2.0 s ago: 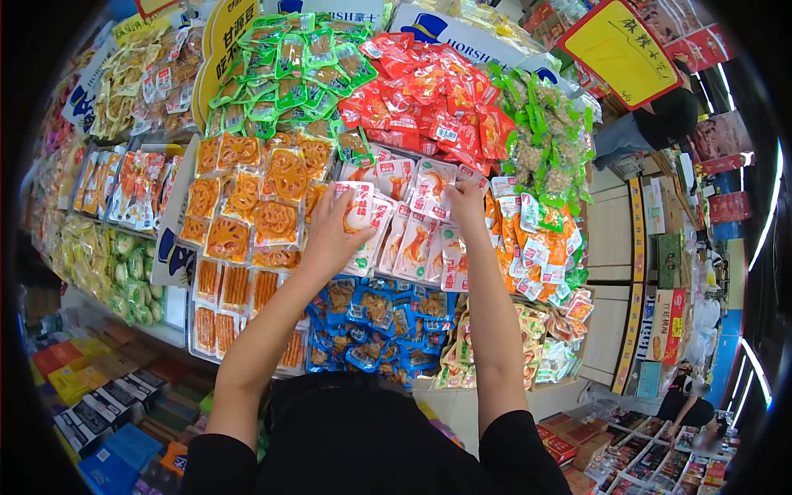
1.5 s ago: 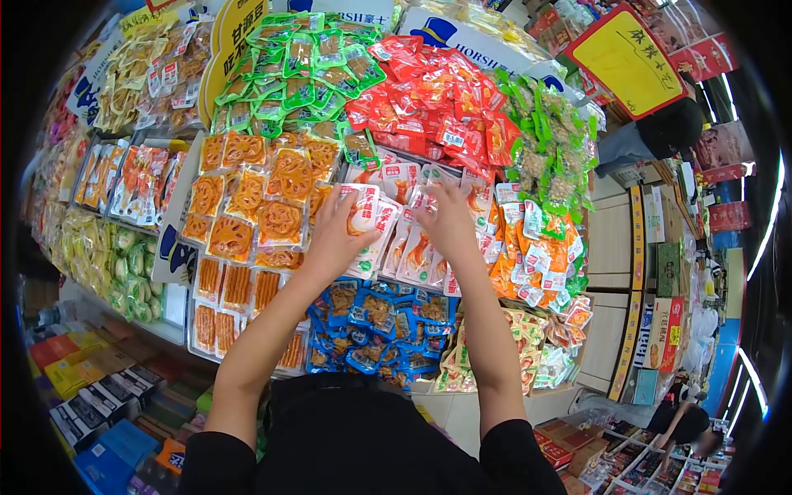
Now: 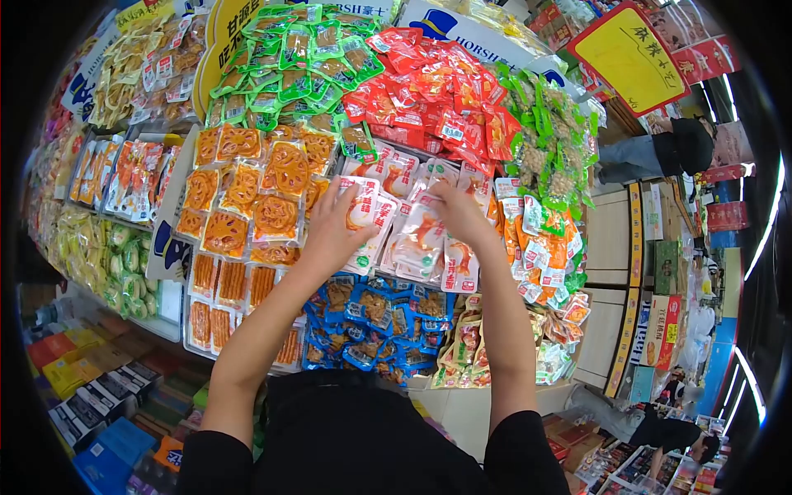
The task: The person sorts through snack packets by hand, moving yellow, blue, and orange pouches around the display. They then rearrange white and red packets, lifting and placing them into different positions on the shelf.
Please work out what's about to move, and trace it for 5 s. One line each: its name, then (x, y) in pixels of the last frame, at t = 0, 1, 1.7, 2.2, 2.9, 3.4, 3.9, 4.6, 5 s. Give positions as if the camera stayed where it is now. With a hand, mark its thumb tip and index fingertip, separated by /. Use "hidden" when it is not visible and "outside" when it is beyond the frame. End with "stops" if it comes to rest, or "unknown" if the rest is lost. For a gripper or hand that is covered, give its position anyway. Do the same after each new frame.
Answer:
green-edged snack packet: (358, 141) (358, 141) (358, 141) (358, 141) (358, 141) (357, 138) (357, 147) (395, 181) (369, 172)
white and pink snack packet: (462, 262) (462, 262) (454, 248) stops
left hand: (372, 230)/(352, 185) (371, 230)/(352, 185) (366, 228)/(345, 187) (367, 229)/(348, 188) (365, 223)/(343, 181) (362, 223)/(339, 181) (354, 221)/(338, 182) (323, 273)/(313, 230) (282, 282)/(273, 241)
right hand: (433, 203)/(431, 194) (405, 241)/(423, 210) (439, 252)/(468, 224) (397, 241)/(428, 213) (412, 219)/(432, 199) (358, 154)/(383, 149) (369, 144)/(364, 151) (417, 173)/(408, 170) (396, 166)/(391, 169)

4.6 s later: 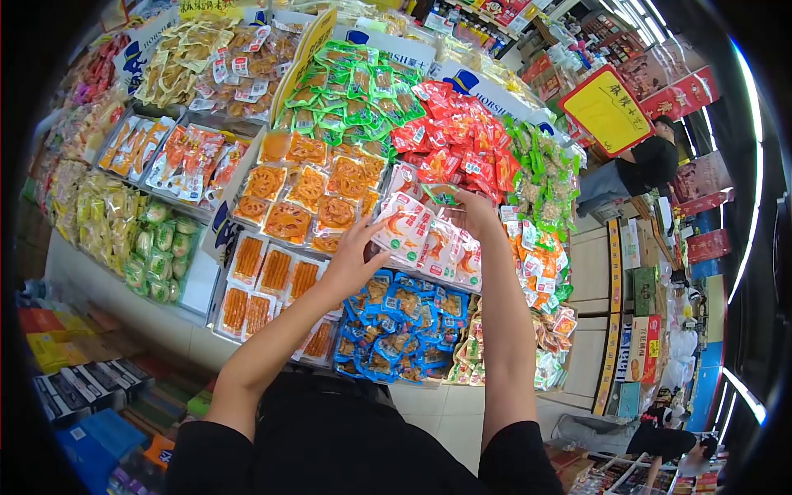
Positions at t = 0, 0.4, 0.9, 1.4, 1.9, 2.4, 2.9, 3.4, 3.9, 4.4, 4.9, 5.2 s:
green-edged snack packet: (441, 196) (425, 186) (385, 152) hidden hidden hidden hidden hidden hidden hidden hidden hidden
left hand: (387, 256)/(380, 223) (355, 259)/(349, 226) (338, 235)/(333, 209) (335, 230)/(331, 208) (365, 236)/(368, 216) (372, 230)/(374, 212) (396, 197)/(394, 182) (401, 178)/(404, 165) (395, 179)/(397, 167) (403, 174)/(405, 170) (404, 179)/(410, 175) (410, 184)/(415, 169)
right hand: (454, 192)/(445, 191) (441, 185)/(435, 187) (397, 146)/(392, 148) (425, 131)/(422, 142) (439, 175)/(438, 179) (482, 136)/(476, 138) (424, 179)/(422, 174) (418, 178)/(416, 177) (441, 187)/(443, 186) (434, 189)/(435, 187) (467, 199)/(466, 195) (462, 236)/(465, 215)

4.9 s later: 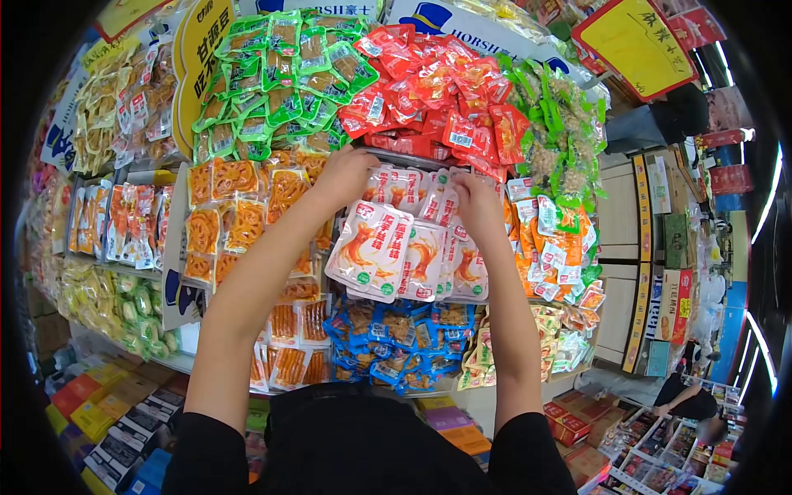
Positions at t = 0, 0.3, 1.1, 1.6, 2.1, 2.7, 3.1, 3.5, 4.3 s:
white and pink snack packet: (369, 249) (369, 249) (370, 248) (398, 196) (385, 157) (397, 170) stops
white and pink snack packet: (441, 198) (441, 198) (468, 199) (456, 204) (448, 199) (448, 199) (448, 199) (448, 199) hidden
white and pink snack packet: (487, 201) (487, 201) (487, 201) (487, 201) (487, 201) (487, 201) (484, 201) (473, 198) (460, 204)
left hand: (367, 173)/(375, 165) (366, 194)/(369, 170) (419, 292)/(413, 254) (411, 221)/(406, 208) (398, 160)/(395, 154) (399, 177)/(387, 166) (426, 198)/(414, 195) (432, 209)/(422, 207) (434, 211)/(428, 198)
right hand: (457, 188)/(455, 180) (457, 237)/(456, 208) (490, 218)/(492, 216) (476, 228)/(466, 223) (475, 270)/(464, 268) (498, 228)/(504, 221) (496, 216)/(507, 213) (486, 207)/(494, 206) (476, 211)/(471, 213)

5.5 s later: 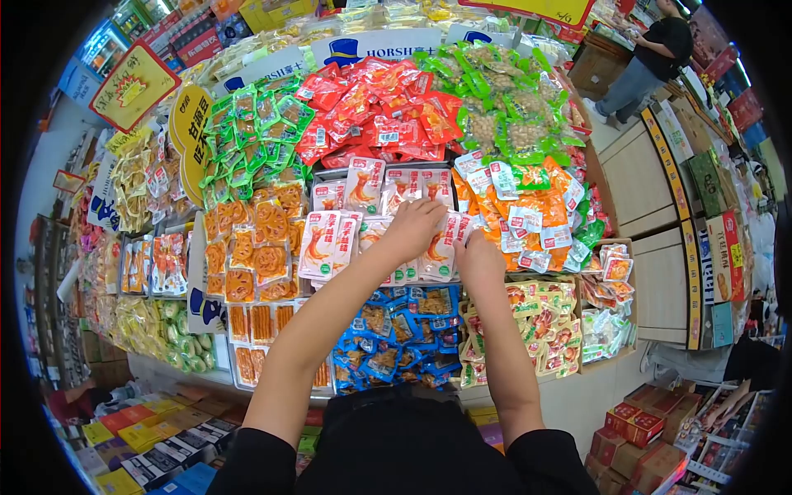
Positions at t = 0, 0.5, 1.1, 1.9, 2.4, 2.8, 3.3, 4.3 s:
white and pink snack packet: (436, 188) (436, 188) (436, 188) (436, 188) (421, 190) (416, 193) (413, 197) (407, 193)
left hand: (438, 230)/(444, 209) (434, 222)/(434, 214) (413, 222)/(414, 205) (382, 334)/(385, 322) (373, 344)/(376, 334) (373, 345)/(375, 334) (373, 347)/(375, 336) (371, 367)/(372, 356)
right hand: (456, 243)/(471, 247) (444, 243)/(455, 236) (450, 240)/(462, 236) (387, 204)/(415, 178) (429, 183)/(439, 166) (423, 191)/(437, 173) (417, 235)/(413, 190) (404, 223)/(406, 192)

